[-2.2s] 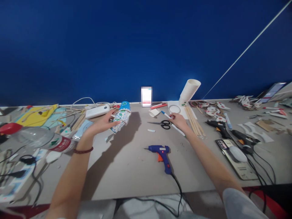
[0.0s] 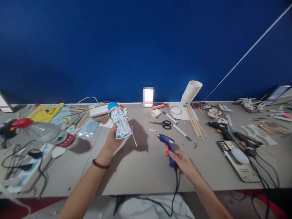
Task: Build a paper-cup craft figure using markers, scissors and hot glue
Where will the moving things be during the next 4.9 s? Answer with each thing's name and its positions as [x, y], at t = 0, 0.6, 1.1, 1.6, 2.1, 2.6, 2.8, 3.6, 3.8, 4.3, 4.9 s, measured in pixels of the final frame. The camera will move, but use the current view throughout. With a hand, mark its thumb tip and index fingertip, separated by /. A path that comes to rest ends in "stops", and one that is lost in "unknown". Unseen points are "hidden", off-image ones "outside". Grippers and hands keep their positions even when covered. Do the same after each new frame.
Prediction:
blue and white paper-cup fish figure: [120, 120] [128, 124] stops
blue hot glue gun: [169, 146] [174, 123] [161, 129] [156, 133] [155, 134] stops
left hand: [115, 124]/[125, 120] [125, 127]/[133, 125] [124, 129]/[133, 125] [125, 129]/[132, 126] [127, 130]/[132, 127] [127, 130]/[132, 127] [127, 130]/[132, 127] [127, 131]/[133, 127] [127, 130]/[132, 127] [127, 129]/[131, 126] [126, 128]/[132, 124]
right hand: [167, 152]/[167, 156] [166, 131]/[163, 127] [152, 136]/[152, 135] [148, 139]/[149, 140] [147, 140]/[149, 142] [148, 141]/[149, 142] [148, 140]/[149, 142] [148, 140]/[150, 143] stops

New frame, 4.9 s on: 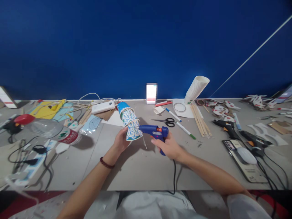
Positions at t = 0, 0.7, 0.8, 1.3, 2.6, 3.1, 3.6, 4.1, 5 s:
blue hot glue gun: [158, 133] [157, 134] [157, 134] [156, 135] [153, 137] [151, 141] [148, 144] [149, 142] [152, 140]
right hand: [151, 140]/[154, 142] [151, 141]/[154, 143] [151, 142]/[154, 144] [151, 143]/[154, 144] [149, 145]/[150, 146] [149, 147]/[150, 147] [149, 151]/[149, 145] [150, 148]/[149, 143] [151, 145]/[154, 145]

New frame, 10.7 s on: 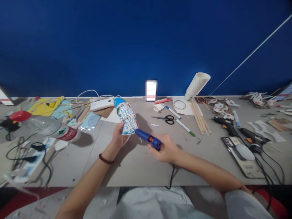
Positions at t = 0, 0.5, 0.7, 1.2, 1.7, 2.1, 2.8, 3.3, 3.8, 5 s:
blue hot glue gun: [149, 140] [150, 139] [150, 139] [149, 144] [149, 143] [148, 144] [143, 147] [162, 129] [171, 135] [165, 145]
right hand: [150, 147]/[152, 146] [150, 147]/[153, 147] [151, 148]/[153, 146] [150, 153]/[149, 144] [150, 151]/[149, 141] [151, 152]/[150, 144] [149, 148]/[147, 138] [155, 135]/[151, 133] [169, 134]/[164, 142] [161, 131]/[165, 137]

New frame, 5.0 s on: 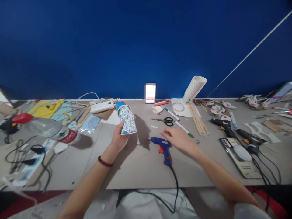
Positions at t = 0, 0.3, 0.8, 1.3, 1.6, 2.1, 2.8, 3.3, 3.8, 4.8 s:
blue and white paper-cup fish figure: [126, 118] [126, 118] [126, 118] [125, 118] [127, 116] [139, 109] [139, 108] [140, 109] [141, 110] [143, 111]
small patterned paper strip: [154, 127] [154, 127] [153, 129] [153, 128] [154, 124] [165, 120] [166, 119] [164, 119] [161, 119] [160, 119]
left hand: [124, 121]/[128, 119] [123, 121]/[128, 118] [123, 121]/[128, 118] [123, 121]/[127, 118] [128, 122]/[131, 118] [146, 117]/[143, 108] [145, 116]/[142, 108] [146, 118]/[142, 109] [147, 119]/[144, 110] [149, 120]/[146, 110]
right hand: [161, 133]/[165, 139] [156, 127]/[155, 126] [155, 128]/[155, 130] [153, 128]/[153, 128] [152, 122]/[154, 120] [161, 118]/[164, 115] [164, 119]/[160, 115] [164, 122]/[158, 114] [163, 123]/[155, 115] [162, 124]/[155, 115]

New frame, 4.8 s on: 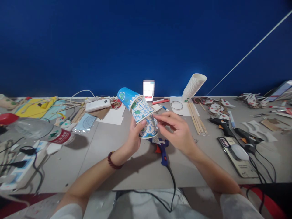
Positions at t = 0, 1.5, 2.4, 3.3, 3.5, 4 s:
right hand: [160, 124]/[152, 116] [160, 125]/[163, 117] [161, 124]/[164, 117] [160, 123]/[164, 116] [160, 124]/[163, 120] [160, 128]/[157, 120]

